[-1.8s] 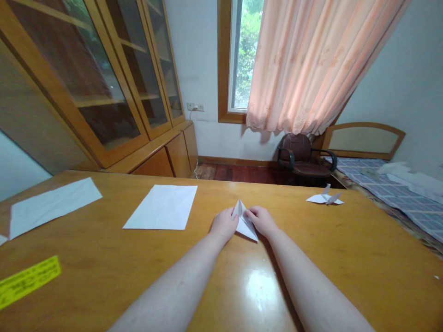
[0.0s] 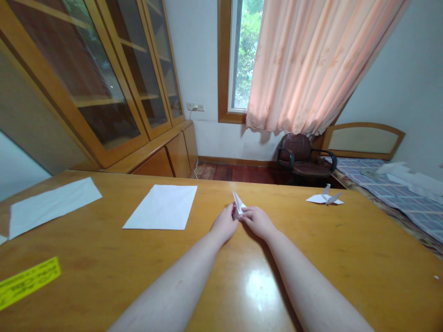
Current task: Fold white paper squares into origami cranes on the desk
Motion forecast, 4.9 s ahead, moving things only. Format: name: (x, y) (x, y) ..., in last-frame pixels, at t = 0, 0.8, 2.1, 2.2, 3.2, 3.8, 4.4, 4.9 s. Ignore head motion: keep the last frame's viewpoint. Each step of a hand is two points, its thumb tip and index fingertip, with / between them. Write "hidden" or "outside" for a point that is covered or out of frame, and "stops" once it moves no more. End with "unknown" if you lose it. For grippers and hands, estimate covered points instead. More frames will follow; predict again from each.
left hand: (237, 219)/(239, 206) (238, 218)/(236, 201) (235, 217)/(231, 199) (234, 217)/(232, 200) (233, 217)/(230, 214) (227, 213)/(229, 212) (242, 228)/(236, 212) (240, 222)/(233, 207)
right hand: (242, 218)/(238, 218) (238, 224)/(233, 209) (244, 217)/(241, 217) (244, 217)/(241, 216) (243, 215)/(238, 214) (243, 219)/(239, 214) (244, 217)/(238, 213) (242, 223)/(239, 210)

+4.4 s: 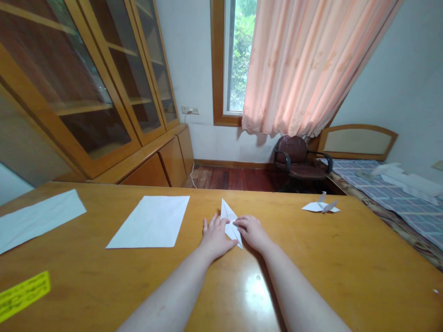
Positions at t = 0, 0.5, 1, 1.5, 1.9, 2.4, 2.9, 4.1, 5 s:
left hand: (236, 242)/(230, 223) (234, 235)/(227, 218) (231, 234)/(227, 218) (232, 234)/(225, 216) (231, 233)/(225, 216) (221, 231)/(228, 219) (228, 232)/(232, 219) (233, 235)/(236, 224) (225, 231)/(230, 229)
right hand: (238, 229)/(232, 225) (236, 236)/(233, 221) (234, 239)/(233, 220) (234, 244)/(233, 222) (234, 244)/(232, 222) (233, 234)/(232, 225) (236, 228)/(231, 221) (240, 225)/(243, 211) (251, 219)/(249, 212)

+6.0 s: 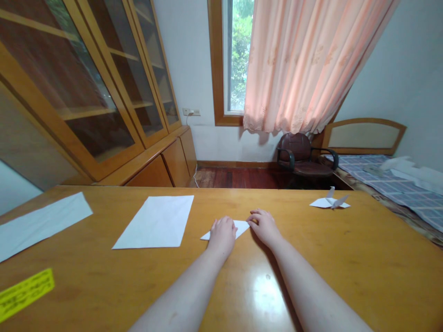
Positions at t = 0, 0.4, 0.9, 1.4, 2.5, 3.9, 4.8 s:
partly folded white origami paper: (235, 228) (234, 228) (234, 228) (234, 228) (234, 228) (226, 228) (223, 227)
left hand: (235, 228)/(234, 229) (234, 227)/(233, 228) (235, 229)/(233, 228) (234, 228)/(233, 228) (235, 229)/(236, 226) (247, 240)/(244, 221) (247, 239)/(237, 218)
right hand: (250, 221)/(247, 223) (248, 223)/(247, 223) (249, 224)/(247, 222) (249, 224)/(246, 224) (249, 223)/(248, 226) (247, 223)/(244, 222) (252, 218)/(251, 213)

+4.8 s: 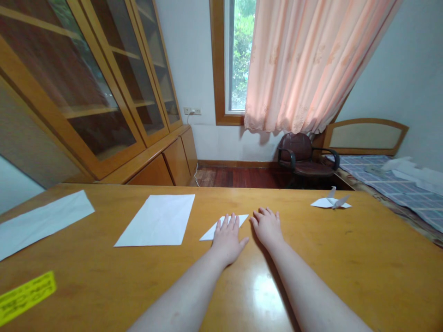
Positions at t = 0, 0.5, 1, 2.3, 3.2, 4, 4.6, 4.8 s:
partly folded white origami paper: (224, 226) (224, 226) (231, 222) (239, 216) (245, 212) (244, 221) (240, 221) (240, 225)
left hand: (247, 238)/(238, 217) (246, 236)/(236, 217) (228, 225)/(226, 214) (231, 217)/(234, 215) (244, 226)/(249, 221) (232, 214)/(237, 215) (232, 222)/(234, 215) (233, 226)/(235, 218)
right hand: (252, 217)/(252, 213) (240, 229)/(234, 217) (239, 229)/(237, 217) (249, 216)/(254, 206) (249, 217)/(247, 219) (252, 213)/(249, 214) (250, 215)/(250, 208) (246, 222)/(243, 220)

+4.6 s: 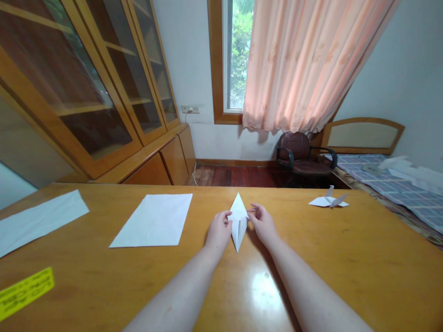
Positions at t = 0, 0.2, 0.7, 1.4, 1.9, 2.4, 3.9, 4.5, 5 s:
left hand: (230, 222)/(232, 214) (231, 226)/(233, 217) (240, 227)/(238, 220) (230, 223)/(232, 215) (223, 221)/(229, 212) (231, 228)/(237, 217) (231, 229)/(235, 216) (237, 222)/(237, 217) (241, 226)/(237, 217)
right hand: (248, 214)/(248, 207) (244, 221)/(242, 219) (243, 223)/(240, 217) (246, 222)/(239, 222) (246, 223)/(240, 218) (246, 221)/(240, 220) (236, 245)/(235, 216) (252, 228)/(241, 218) (250, 222)/(243, 218)

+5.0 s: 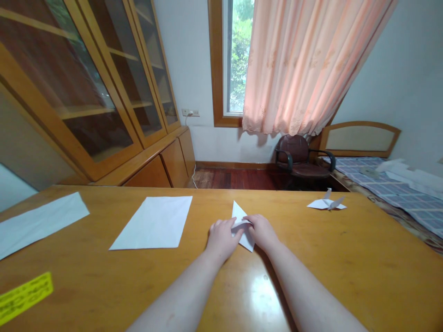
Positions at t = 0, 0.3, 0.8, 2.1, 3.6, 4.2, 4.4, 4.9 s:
partly folded white origami paper: (242, 226) (241, 234) (244, 232) (248, 224) (239, 214) (240, 215) (241, 216) (239, 221)
left hand: (240, 228)/(237, 220) (232, 228)/(232, 225) (236, 224)/(235, 231) (234, 233)/(242, 221) (233, 226)/(234, 222) (237, 226)/(237, 227) (236, 223)/(235, 215) (235, 220)/(236, 219)
right hand: (250, 225)/(242, 221) (245, 224)/(242, 228) (250, 222)/(248, 223) (255, 217)/(258, 209) (240, 224)/(241, 230) (237, 233)/(234, 225) (238, 235)/(232, 219) (238, 237)/(232, 232)

